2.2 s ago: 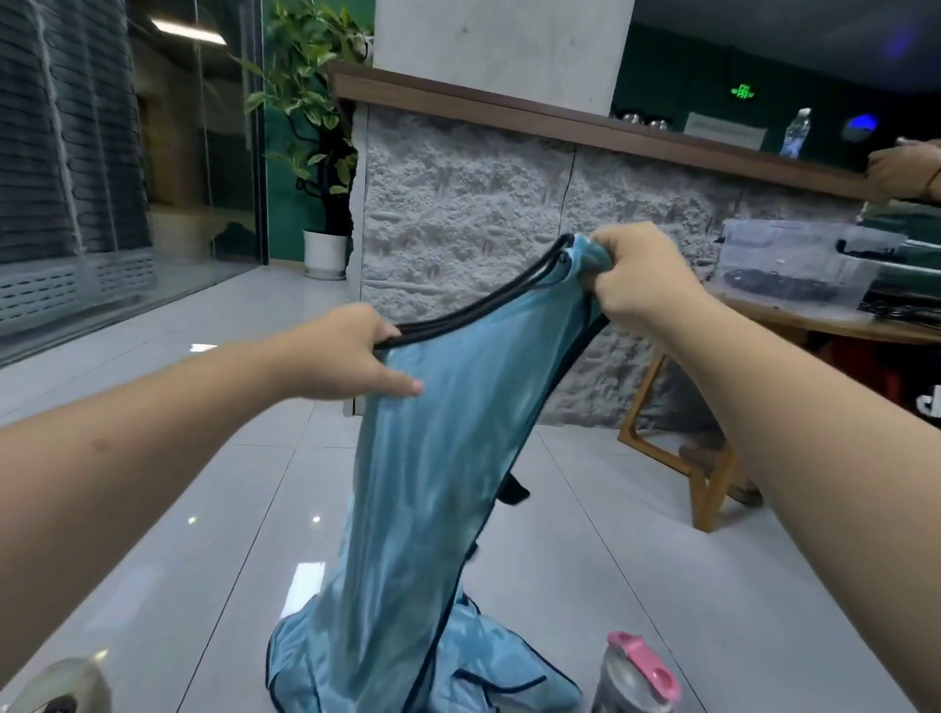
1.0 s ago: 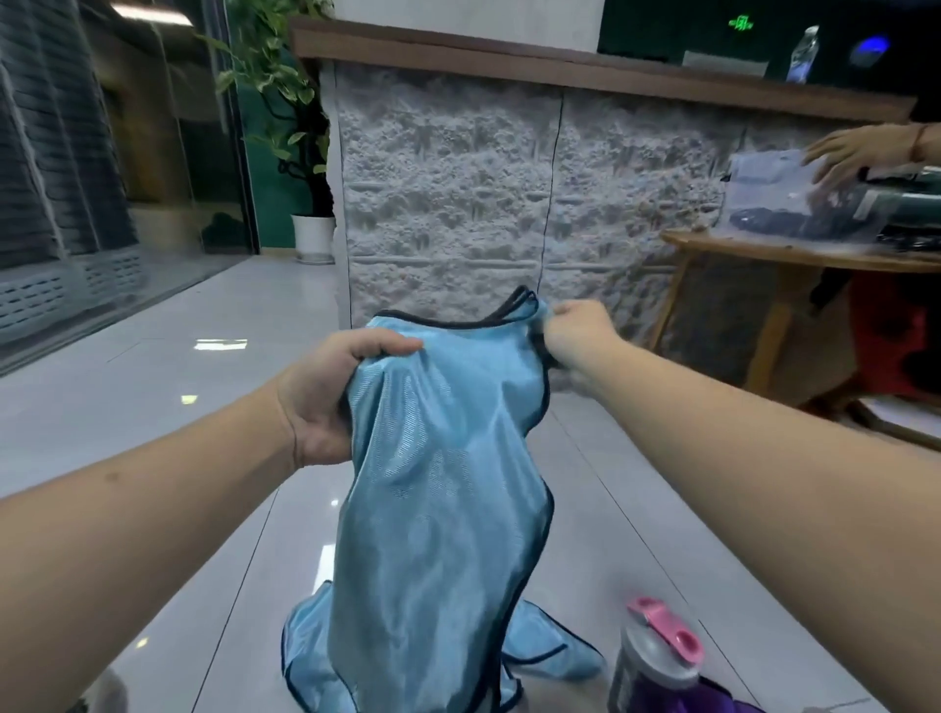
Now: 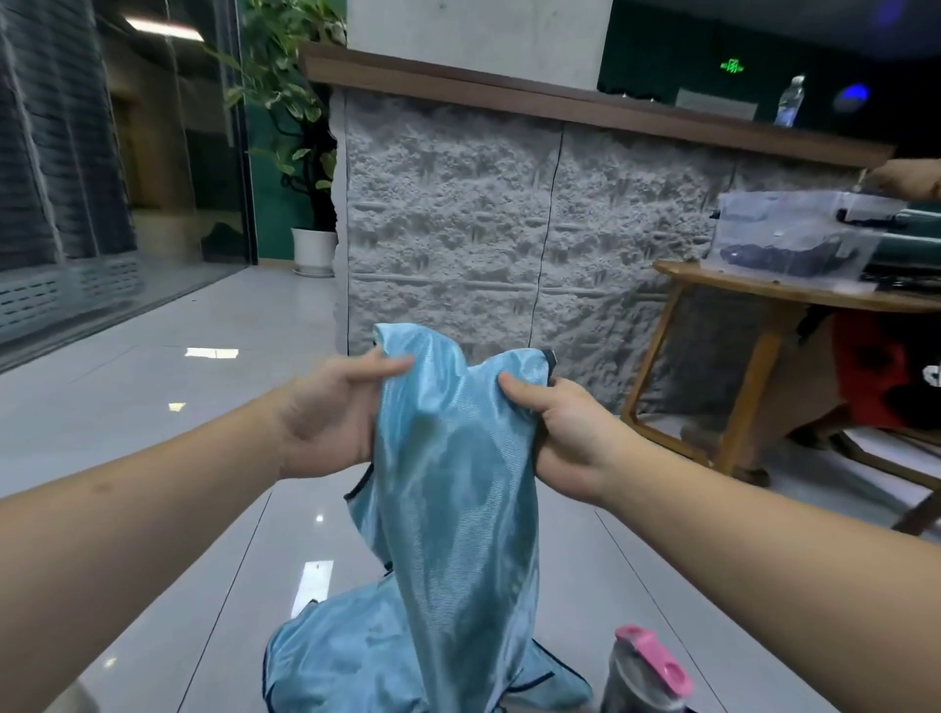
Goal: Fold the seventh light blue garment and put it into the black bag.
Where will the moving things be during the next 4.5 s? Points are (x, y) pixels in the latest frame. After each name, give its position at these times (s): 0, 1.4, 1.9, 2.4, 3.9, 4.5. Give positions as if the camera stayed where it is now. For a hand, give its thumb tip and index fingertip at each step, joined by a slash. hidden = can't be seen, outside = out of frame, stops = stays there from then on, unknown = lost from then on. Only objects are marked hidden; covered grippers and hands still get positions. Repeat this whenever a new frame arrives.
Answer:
light blue satin vest with black trim: (456, 492) (454, 521) (473, 488) (456, 487) (452, 484) (456, 504)
left hand: (427, 379)/(447, 368) (429, 357)/(438, 320) (414, 373)/(414, 359) (393, 414)/(435, 372) (417, 364)/(440, 413) (423, 385)/(453, 410)
right hand: (492, 387)/(475, 389) (494, 406)/(459, 421) (500, 367)/(551, 306) (499, 384)/(501, 354) (511, 384)/(507, 398) (512, 420)/(506, 413)

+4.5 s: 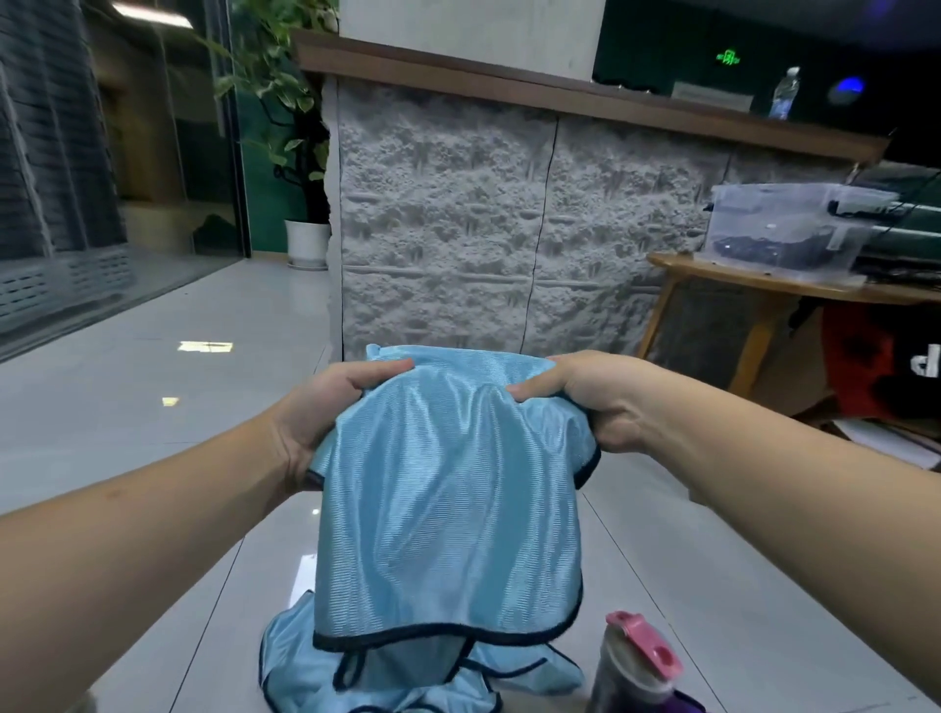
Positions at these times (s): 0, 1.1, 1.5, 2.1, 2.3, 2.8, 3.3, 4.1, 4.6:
light blue satin vest with black trim: (448, 492) (451, 468) (463, 495) (496, 503) (504, 505) (486, 508) (435, 530) (429, 650) outside
left hand: (415, 375)/(445, 400) (393, 444)/(428, 423) (456, 480)/(453, 506) (453, 513)/(492, 528) (475, 545)/(512, 524) (481, 542)/(507, 510) (443, 568)/(437, 525) (387, 688)/(402, 650) outside
right hand: (504, 409)/(499, 404) (492, 421)/(491, 361) (500, 414)/(465, 345) (513, 387)/(447, 319) (508, 387)/(444, 326) (483, 416)/(482, 383) (496, 558)/(485, 537) (504, 599)/(464, 560) outside

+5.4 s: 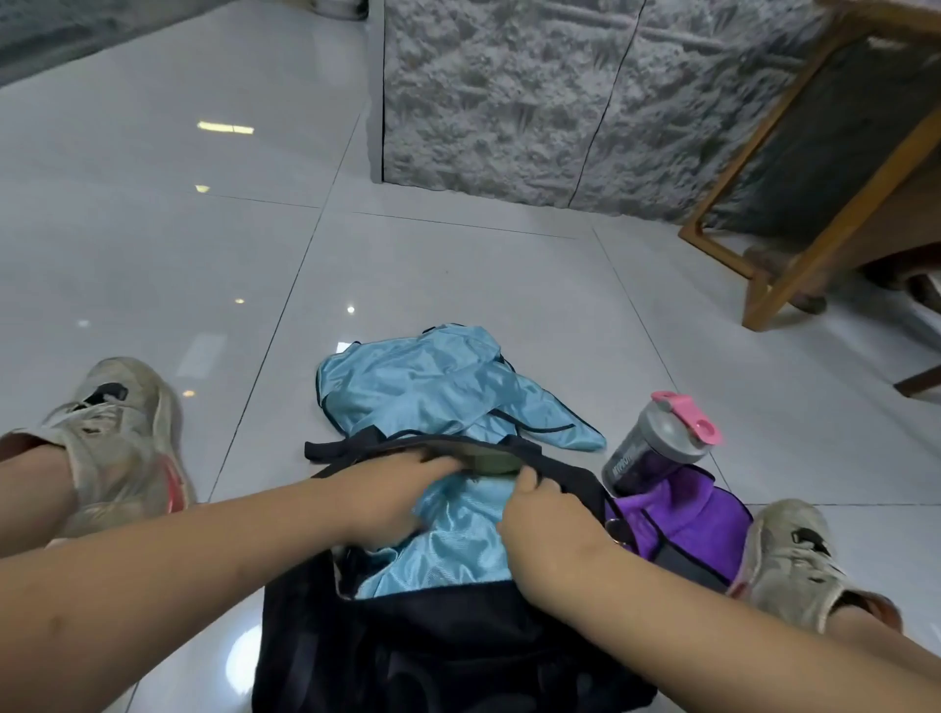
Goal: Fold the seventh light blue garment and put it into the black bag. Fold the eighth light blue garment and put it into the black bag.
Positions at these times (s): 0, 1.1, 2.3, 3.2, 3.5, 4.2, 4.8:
light blue satin vest with black trim: (448, 541) (445, 579) (404, 537) stops
light blue satin vest with black trim and straps: (438, 390) (438, 390) (441, 376) (470, 374) (456, 384) (455, 433) (454, 419)
left hand: (427, 517)/(471, 457) (405, 615)/(439, 500) (406, 418)/(396, 415) (459, 401)/(468, 365) (469, 370)/(455, 383) (486, 430)/(479, 447) (453, 377)/(454, 376)
right hand: (516, 529)/(522, 480) (507, 624)/(508, 505) (441, 429)/(453, 407) (504, 366)/(490, 349) (436, 435)/(419, 418) (482, 424)/(480, 416) (478, 429)/(475, 405)

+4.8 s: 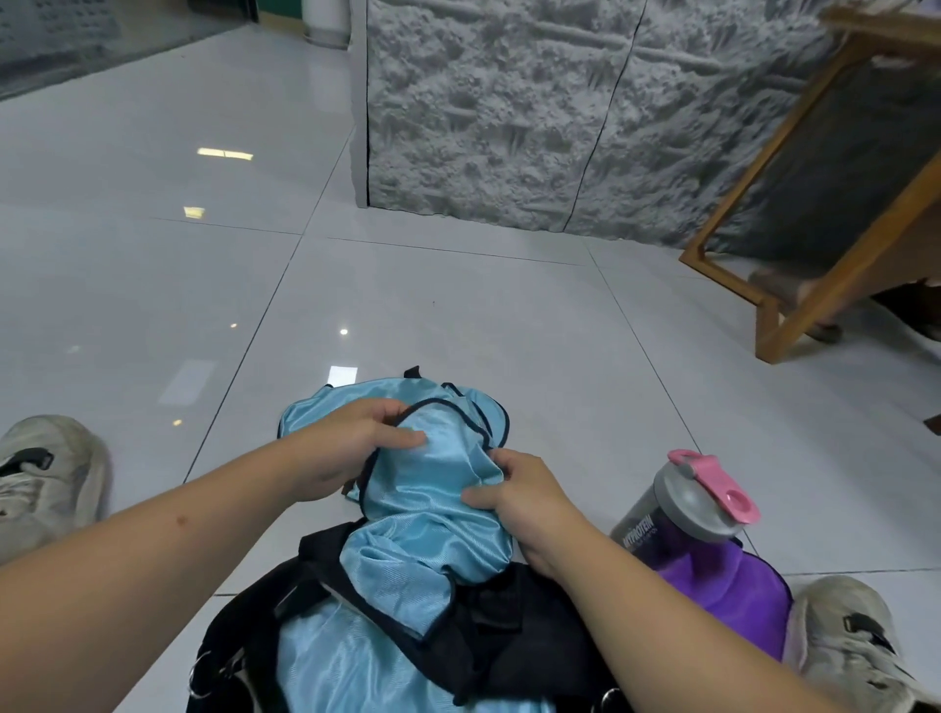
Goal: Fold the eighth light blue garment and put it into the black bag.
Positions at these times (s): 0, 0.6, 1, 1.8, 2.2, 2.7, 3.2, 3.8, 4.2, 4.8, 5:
light blue satin vest with black trim and straps: (431, 492) (412, 476) (403, 501) (389, 441) (387, 427) (422, 359) (491, 305) (418, 216) (440, 228) (520, 59) (516, 73)
left hand: (429, 442)/(432, 438) (349, 372)/(311, 340) (470, 458)/(464, 437) (388, 282)/(397, 292) (329, 225)/(347, 213) (302, 179)/(347, 83) (380, 70)/(382, 25) outside outside outside outside
right hand: (461, 502)/(457, 471) (504, 415)/(495, 404) (459, 461)/(416, 442) (396, 517)/(399, 506) (439, 531)/(454, 505) (599, 323)/(573, 324) (646, 228)/(758, 183) outside (627, 72)/outside outside outside

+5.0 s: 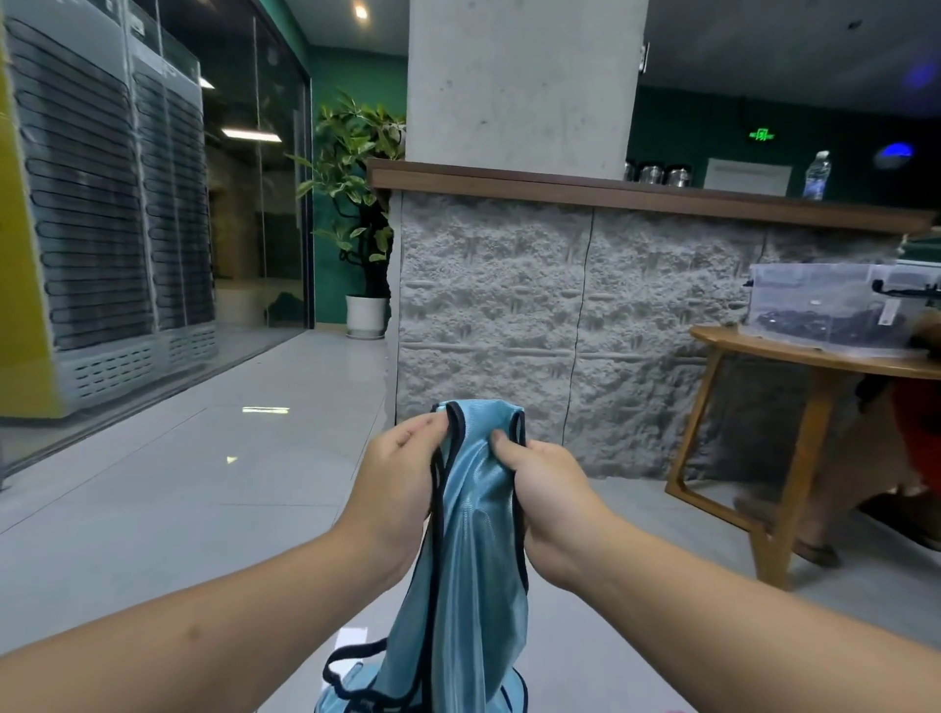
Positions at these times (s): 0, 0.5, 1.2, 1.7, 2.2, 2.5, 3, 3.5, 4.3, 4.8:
light blue satin vest with black trim and straps: (468, 566) (442, 549) (471, 520) (507, 535) (494, 553) (483, 538) (515, 567) (471, 564) (478, 580) (514, 572)
left hand: (455, 422)/(482, 428) (415, 401)/(432, 386) (418, 346)/(430, 327) (385, 375)/(379, 341) (404, 434)/(411, 426) (387, 416)/(448, 441) (486, 513)/(492, 500) (451, 458)/(460, 469) (447, 519)/(443, 499) (403, 494)/(408, 499)
right hand: (489, 437)/(460, 449) (493, 596)/(506, 576) (524, 482)/(556, 490) (529, 470)/(533, 438) (514, 470)/(495, 473) (520, 414)/(498, 423) (557, 427)/(550, 438) (550, 452)/(525, 462) (542, 522)/(538, 477) (542, 468)/(536, 471)

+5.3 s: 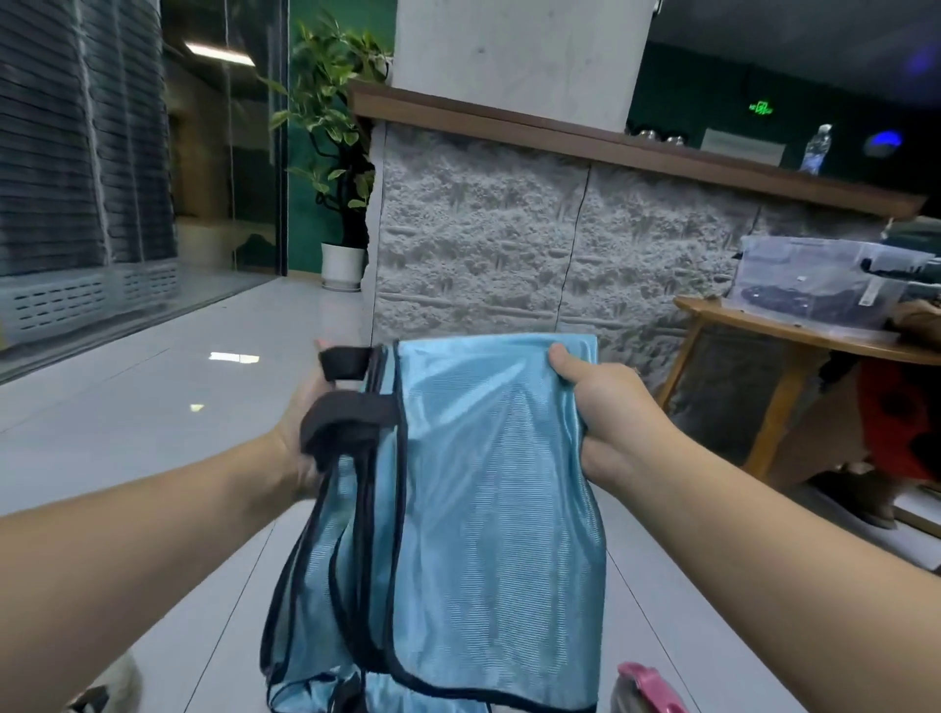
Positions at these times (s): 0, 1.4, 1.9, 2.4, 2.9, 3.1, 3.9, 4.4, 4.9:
light blue satin vest with black trim and straps: (463, 515) (479, 530) (473, 496) (473, 478) (480, 538) (484, 526) (443, 522) (444, 529) outside
left hand: (384, 331)/(394, 420) (454, 487)/(450, 447) (444, 475)/(425, 443) (424, 417)/(437, 441) (443, 516)/(419, 426) (454, 487)/(429, 401) (443, 479)/(430, 451) (413, 500)/(396, 456) outside
right hand: (543, 357)/(528, 373) (499, 494)/(521, 451) (550, 462)/(539, 462) (545, 443)/(539, 444) (532, 547)/(541, 522) (535, 528)/(535, 510) (481, 476)/(490, 506) (476, 562)/(467, 546) outside

